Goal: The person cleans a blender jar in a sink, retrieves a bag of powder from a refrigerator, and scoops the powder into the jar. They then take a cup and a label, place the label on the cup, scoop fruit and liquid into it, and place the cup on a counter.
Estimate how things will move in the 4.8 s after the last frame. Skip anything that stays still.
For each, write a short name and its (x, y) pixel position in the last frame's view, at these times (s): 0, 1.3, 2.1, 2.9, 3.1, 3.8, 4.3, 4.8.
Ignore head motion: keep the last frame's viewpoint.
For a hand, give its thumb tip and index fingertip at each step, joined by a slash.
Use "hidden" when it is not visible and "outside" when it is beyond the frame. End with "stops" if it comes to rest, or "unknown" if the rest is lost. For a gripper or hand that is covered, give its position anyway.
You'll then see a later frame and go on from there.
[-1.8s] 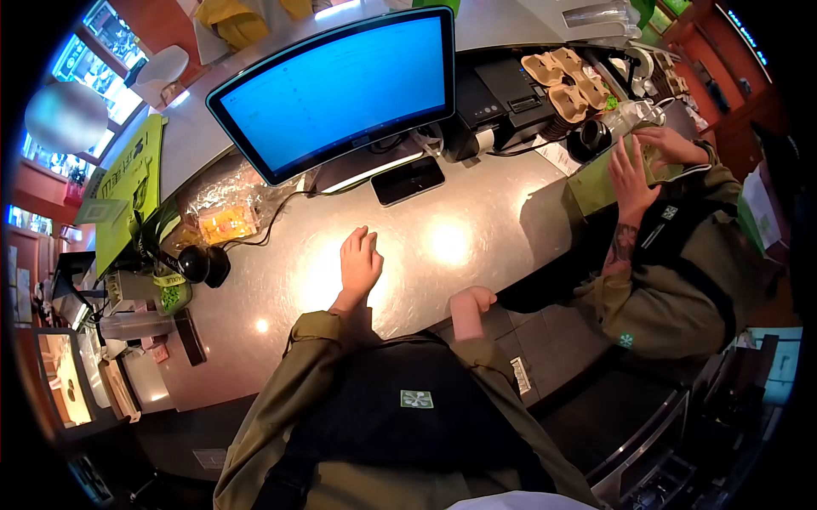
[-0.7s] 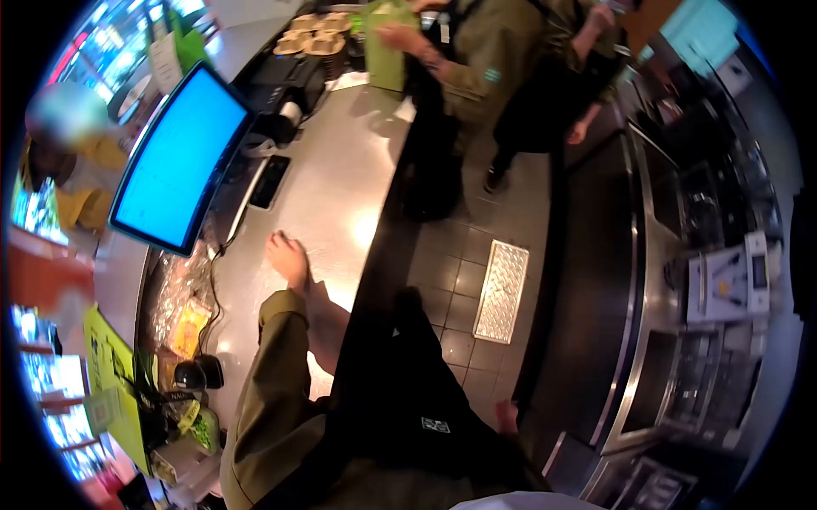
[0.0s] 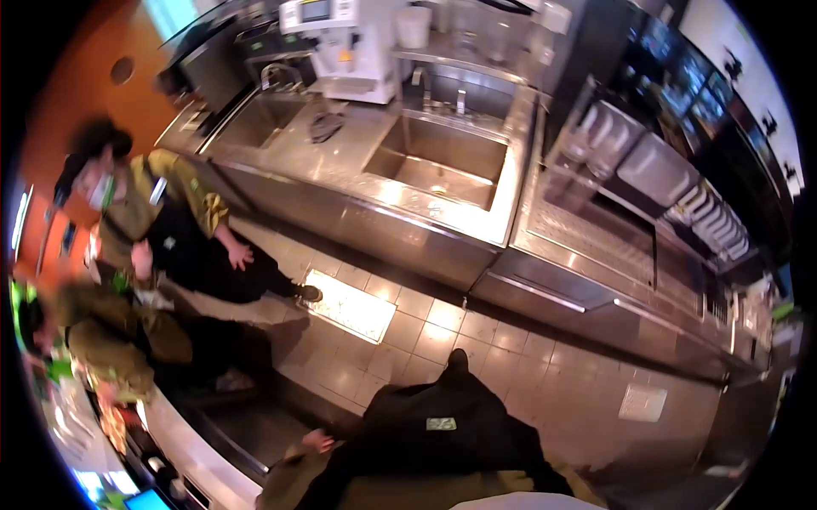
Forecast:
clear blender jar: (495, 33) (493, 80) (553, 142) (719, 385) (731, 393) (763, 383) (774, 354) (770, 352)
black blender lid: (507, 5) (470, 44) (369, 116) hidden hidden hidden hidden hidden
left hand: (318, 432)/(312, 433) (456, 51)/(455, 51) (437, 151)/(429, 150) (721, 375)/(720, 371) (730, 385)/(729, 379) (767, 374)/(767, 374) (774, 355)/(774, 353) (769, 363)/(770, 357)
right hand: (497, 411)/(498, 416) (508, 66)/(512, 71) (575, 175)/(579, 173) (725, 383)/(724, 377) (737, 389)/(735, 382) (748, 430)/(748, 428) (762, 404)/(761, 402) (756, 371)/(754, 368)

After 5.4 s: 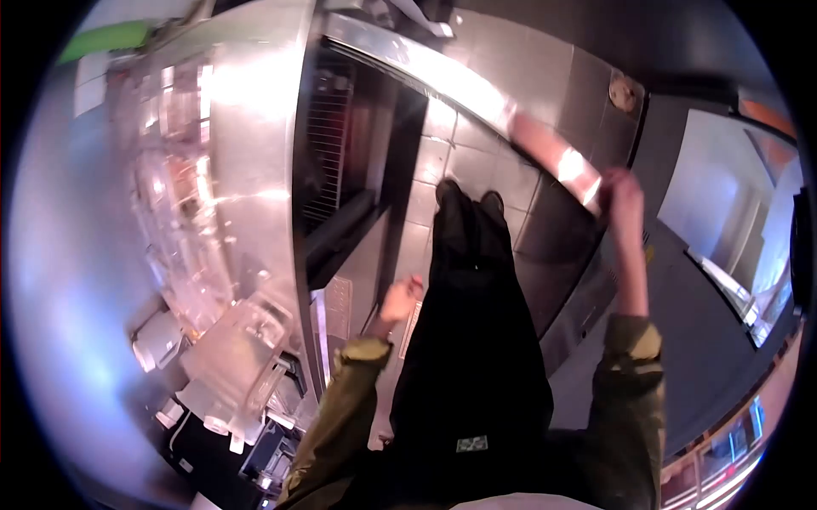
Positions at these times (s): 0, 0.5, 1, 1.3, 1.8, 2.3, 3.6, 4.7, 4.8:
steel refrigerator door: (466, 102) (600, 90) (579, 63) (568, 64) (411, 96) stops
green pouch with white label: hidden hidden (306, 167) (307, 168) (377, 152) (401, 150) (220, 408) (224, 425) (226, 416)
black measuring scoop: hidden hidden hidden hidden hidden hidden (162, 369) (201, 398) (204, 396)
left hand: (416, 286)/(417, 280) (318, 177)/(309, 177) (320, 182)/(305, 188) (309, 175)/(296, 182) (389, 177)/(378, 162) (315, 157)/(312, 158) (240, 414)/(230, 400) (228, 430)/(222, 419) (229, 420)/(224, 411)
right hand: (617, 174)/(604, 176) (660, 86)/(656, 83) (660, 87)/(658, 80) (631, 71)/(630, 58) (380, 163)/(380, 162) (378, 134)/(368, 140) (206, 420)/(210, 412) (211, 402)/(202, 399) (216, 403)/(206, 397)

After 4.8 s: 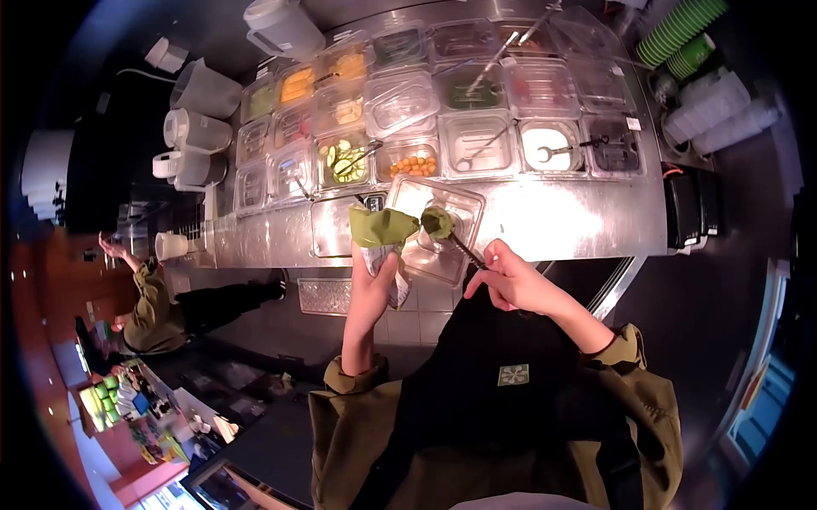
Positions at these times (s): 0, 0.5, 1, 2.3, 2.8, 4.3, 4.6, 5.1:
green pouch with white label: (382, 242) (402, 236) (398, 233) (398, 241) (397, 242) (364, 274) (375, 268) (408, 262)
black measuring scoop: (452, 236) (457, 236) (455, 239) (459, 251) (458, 252) (445, 225) (451, 240) (453, 241)
left hand: (392, 256)/(380, 232) (399, 238)/(395, 227) (395, 240)/(394, 228) (417, 238)/(405, 235) (414, 239)/(405, 238) (393, 289)/(331, 265) (384, 276)/(342, 252) (397, 256)/(391, 254)
right hand: (486, 277)/(491, 266) (493, 273)/(498, 262) (493, 274)/(498, 264) (498, 279)/(499, 272) (500, 280)/(503, 273) (505, 250)/(490, 234) (490, 265)/(491, 255) (489, 274)/(490, 262)

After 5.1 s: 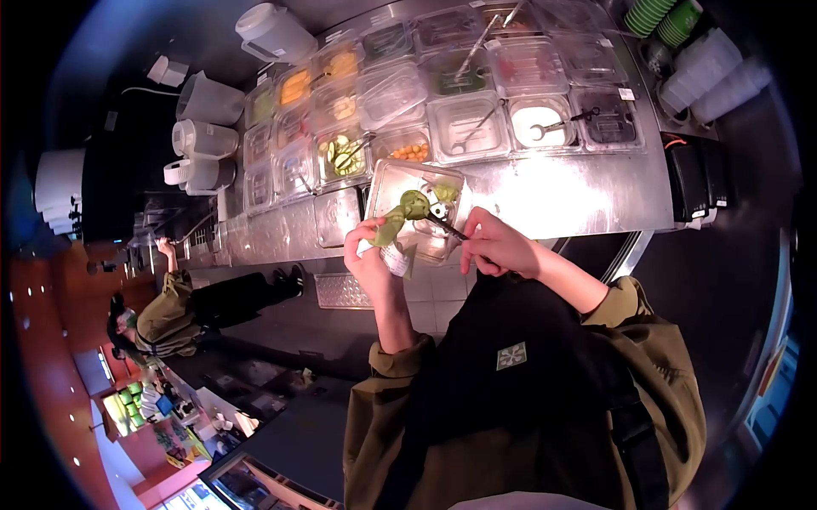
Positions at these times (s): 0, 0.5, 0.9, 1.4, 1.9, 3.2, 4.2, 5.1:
green pouch with white label: (391, 240) (396, 233) (397, 235) (390, 233) (397, 229) (366, 311) (364, 309) (391, 344)
black measuring scoop: (431, 217) (435, 216) (436, 219) (438, 223) (439, 228) (417, 209) (429, 198) (423, 201)
left hand: (380, 235)/(373, 233) (380, 230)/(382, 238) (381, 243)/(380, 243) (371, 243)/(373, 242) (379, 245)/(384, 242) (354, 309)/(346, 309) (352, 305)/(348, 306) (380, 342)/(377, 342)
right hand: (469, 247)/(471, 236) (470, 247)/(473, 236) (472, 249)/(474, 239) (476, 251)/(478, 242) (483, 252)/(481, 243) (481, 216)/(454, 210) (480, 199)/(461, 195) (465, 196)/(454, 194)

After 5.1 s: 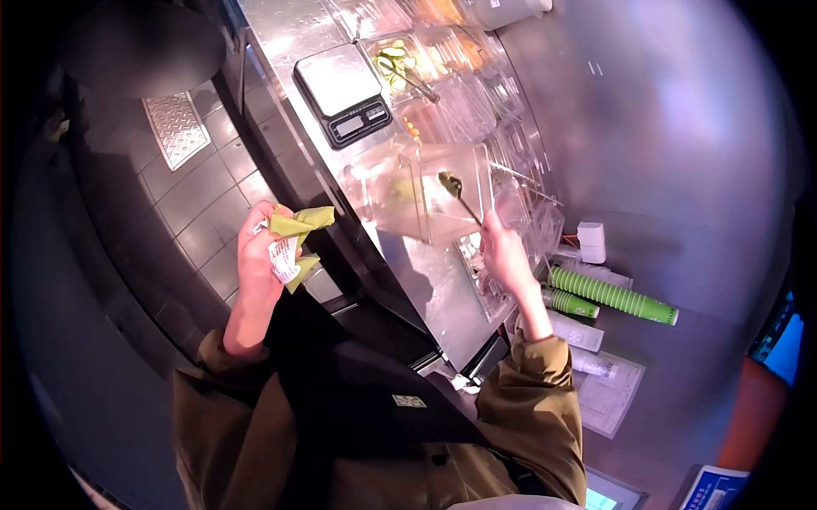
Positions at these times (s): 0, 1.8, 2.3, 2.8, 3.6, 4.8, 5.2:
clear blender jar: (424, 193) (424, 193) (424, 193) (424, 193) outside hidden outside
steel refrigerator door: (460, 363) (460, 363) (345, 364) (389, 320) (378, 305) stops
left hand: (281, 224)/(277, 220) (347, 272)/(350, 278) (191, 325)/(196, 307) (143, 345)/(146, 352) (85, 195)/(88, 205) unknown
right hand: (489, 237)/(489, 228) (409, 411)/(417, 411) (357, 375)/(354, 378) (347, 246)/(351, 234) (383, 11)/(362, 13) unknown

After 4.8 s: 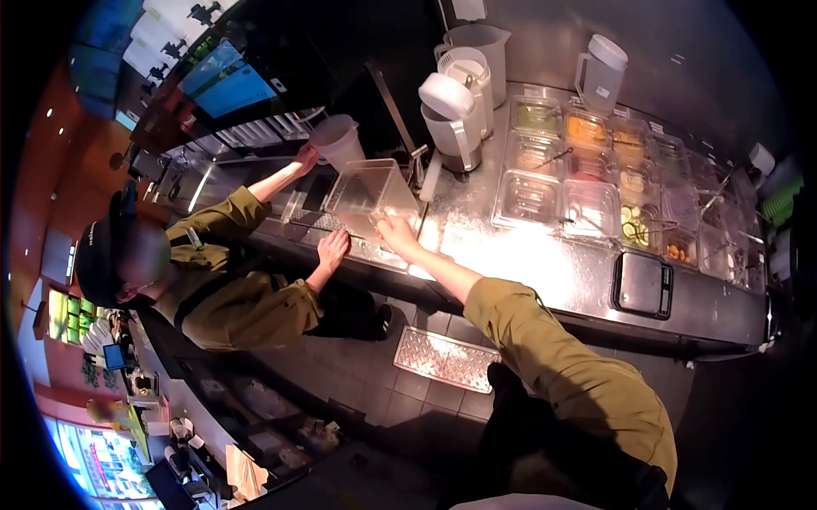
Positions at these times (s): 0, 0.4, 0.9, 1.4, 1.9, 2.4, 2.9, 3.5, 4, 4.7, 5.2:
clear blender jar: (373, 200) (402, 213) (405, 217) (405, 217) (405, 217) (405, 217) (405, 217) (405, 217) hidden hidden hidden
white and green order label: hidden hidden hidden hidden (767, 346) (766, 354) (774, 346) (790, 321) hidden (790, 308) (790, 310)
clear plastic cup: hidden hidden hidden hidden hidden hidden hidden (796, 245) (780, 232) (784, 234) (790, 228)
left hand: (334, 264)/(335, 262) (351, 238)/(351, 235) (521, 343)/(517, 337) (717, 386)/(713, 388) (763, 363)/(763, 362) (771, 354)/(771, 350) (775, 349)/(775, 347) (793, 310)/(794, 303) (778, 241)/(778, 222) (780, 244)/(782, 228) (787, 237)/(788, 222)
right hand: (380, 223)/(379, 231) (375, 227)/(379, 233) (682, 437)/(676, 435) (687, 479)/(677, 481) (768, 355)/(768, 348) (763, 360)/(761, 356) (760, 373)/(759, 372) unknown

